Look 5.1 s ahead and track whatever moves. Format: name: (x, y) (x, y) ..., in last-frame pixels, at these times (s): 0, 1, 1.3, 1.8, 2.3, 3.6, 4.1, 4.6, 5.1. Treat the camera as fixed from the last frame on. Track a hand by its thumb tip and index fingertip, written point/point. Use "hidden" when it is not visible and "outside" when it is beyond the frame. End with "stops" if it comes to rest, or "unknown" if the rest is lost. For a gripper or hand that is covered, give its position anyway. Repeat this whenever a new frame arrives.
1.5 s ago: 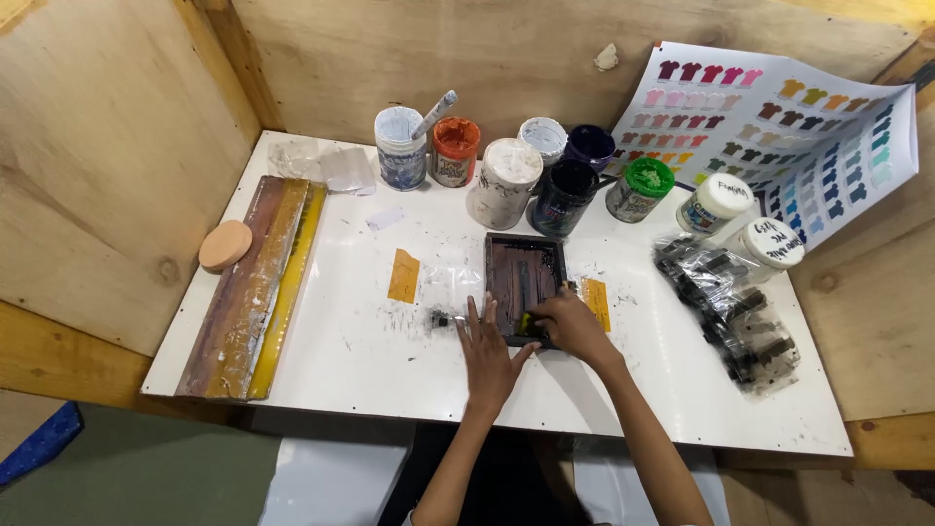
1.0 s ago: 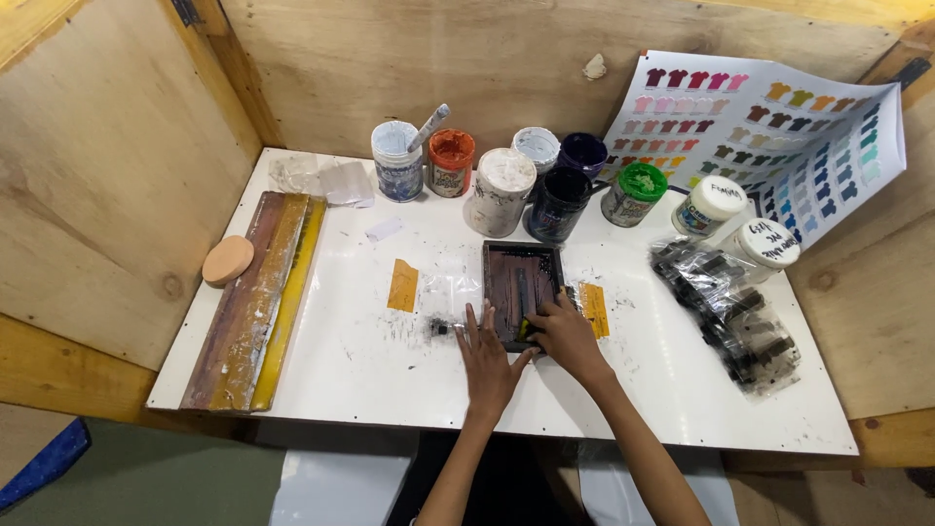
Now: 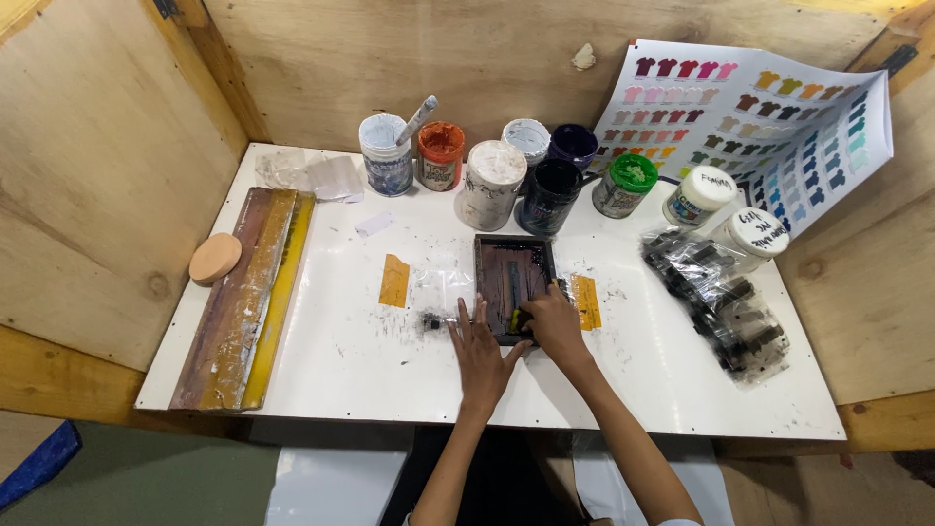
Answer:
small ink-stained yellow squeegee: (522, 319) (515, 288) (513, 274) (512, 257) (511, 249) (511, 255) (510, 268) (513, 288) (511, 307)
right hand: (530, 327)/(524, 311) (518, 295)/(528, 278) (515, 282)/(521, 267) (514, 256)/(516, 245) (516, 254)/(515, 239) (527, 253)/(514, 245) (524, 270)/(512, 258) (529, 295)/(513, 281) (532, 315)/(514, 299)

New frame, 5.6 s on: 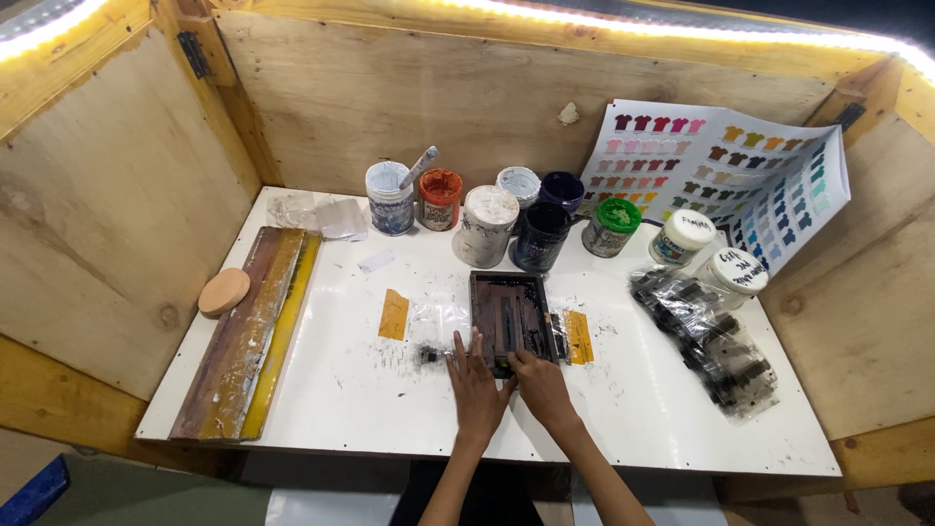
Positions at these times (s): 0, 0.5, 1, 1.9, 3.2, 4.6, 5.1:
small black screen-printing frame: (511, 323) (511, 323) (510, 323) (511, 321) (509, 325) (465, 325) (465, 324)
small ink-stained yellow squeegee: (505, 359) (515, 366) (519, 367) (519, 367) (519, 367) (519, 367) (473, 367)
left hand: (519, 373)/(478, 333) (489, 360)/(450, 321) (442, 355)/(413, 321) (436, 352)/(407, 321) (430, 351)/(407, 323) (430, 348)/(406, 320) (459, 365)/(422, 321)
right hand: (525, 373)/(508, 354) (527, 379)/(517, 357) (549, 385)/(552, 355) (549, 381)/(555, 365) (548, 390)/(556, 372) (498, 388)/(507, 365) (485, 377)/(481, 363)

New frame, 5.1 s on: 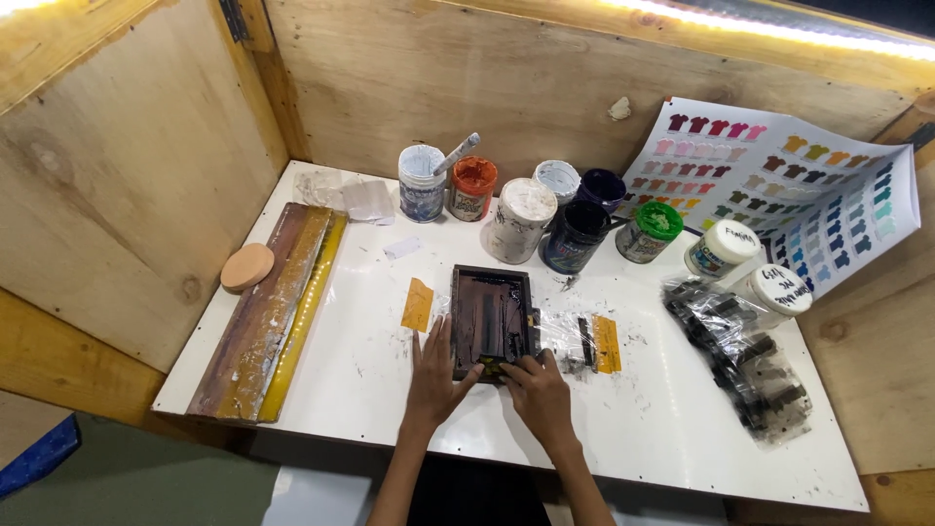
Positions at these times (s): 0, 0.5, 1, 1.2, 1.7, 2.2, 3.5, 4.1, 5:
small ink-stained yellow squeegee: (497, 368) (501, 310) (506, 289) (506, 287) (510, 277) (506, 282) (490, 339) (496, 346) (494, 356)
right hand: (507, 378)/(504, 363) (511, 318)/(509, 312) (517, 289)/(511, 285) (517, 289)/(507, 282) (518, 276)/(514, 267) (516, 284)/(506, 276) (509, 342)/(496, 340) (514, 350)/(504, 345) (502, 358)/(497, 351)

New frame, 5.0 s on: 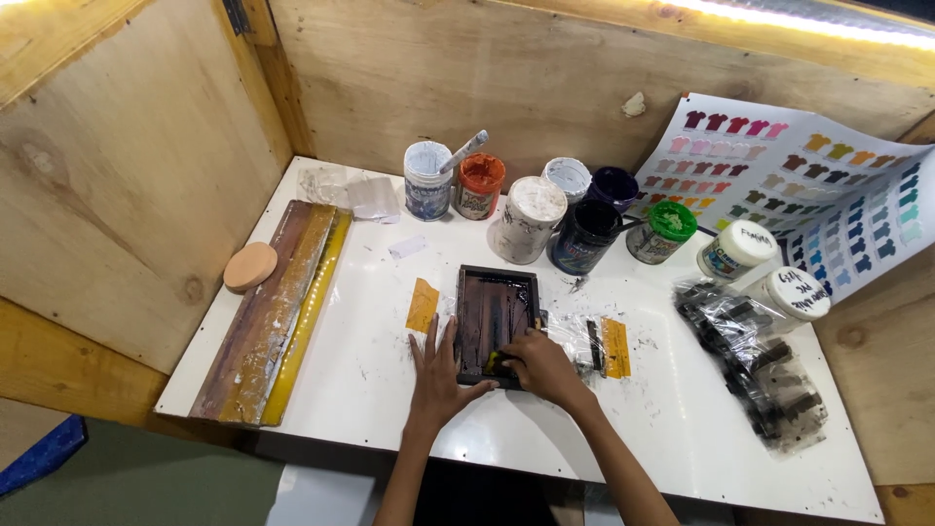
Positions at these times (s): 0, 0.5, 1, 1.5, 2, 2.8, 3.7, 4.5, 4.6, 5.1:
small ink-stained yellow squeegee: (500, 361) (497, 361) (496, 361) (497, 360) (496, 340) (495, 304) (496, 288) (501, 276) stops
right hand: (507, 363)/(502, 355) (501, 368)/(500, 347) (506, 365)/(500, 347) (506, 363)/(501, 349) (506, 340)/(501, 331) (494, 311)/(502, 299) (498, 297)/(501, 280) (511, 270)/(506, 267) stops

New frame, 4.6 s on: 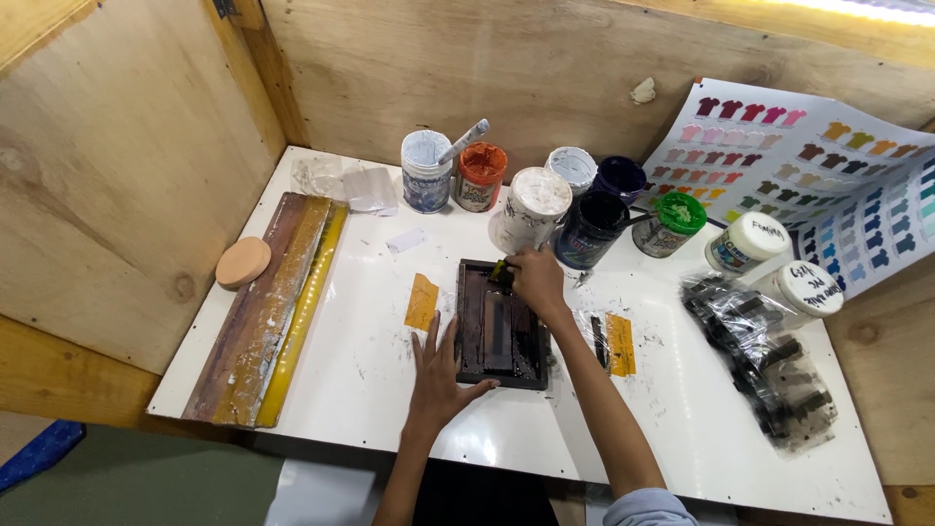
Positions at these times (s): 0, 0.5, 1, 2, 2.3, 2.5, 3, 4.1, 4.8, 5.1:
small ink-stained yellow squeegee: (501, 272) (498, 274) (497, 279) (496, 284) (495, 286) (494, 289) (495, 297) (494, 310) (494, 342) (505, 300)
right hand: (509, 267)/(506, 263) (508, 272)/(503, 267) (506, 278)/(499, 272) (503, 286)/(503, 273) (504, 288)/(501, 275) (502, 290)/(500, 277) (506, 297)/(501, 288) (504, 311)/(503, 304) (502, 344)/(497, 333) (509, 303)/(510, 289)

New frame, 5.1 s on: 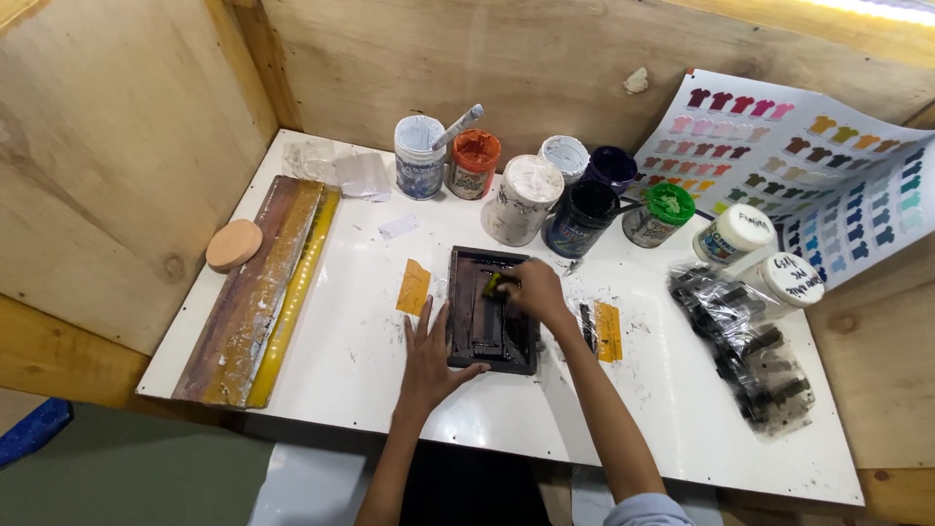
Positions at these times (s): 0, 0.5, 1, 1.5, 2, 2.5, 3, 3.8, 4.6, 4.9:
small ink-stained yellow squeegee: (497, 286) (488, 271) (487, 302) (484, 323) (496, 302) (490, 345) (486, 323) (489, 273) (490, 263) (495, 262)
right hand: (501, 289)/(502, 276) (493, 271)/(491, 256) (491, 305)/(490, 291) (492, 326)/(487, 313) (503, 303)/(503, 287) (498, 350)/(493, 335) (496, 329)/(491, 313) (496, 280)/(492, 264) (491, 272)/(491, 251) (519, 269)/(519, 240)

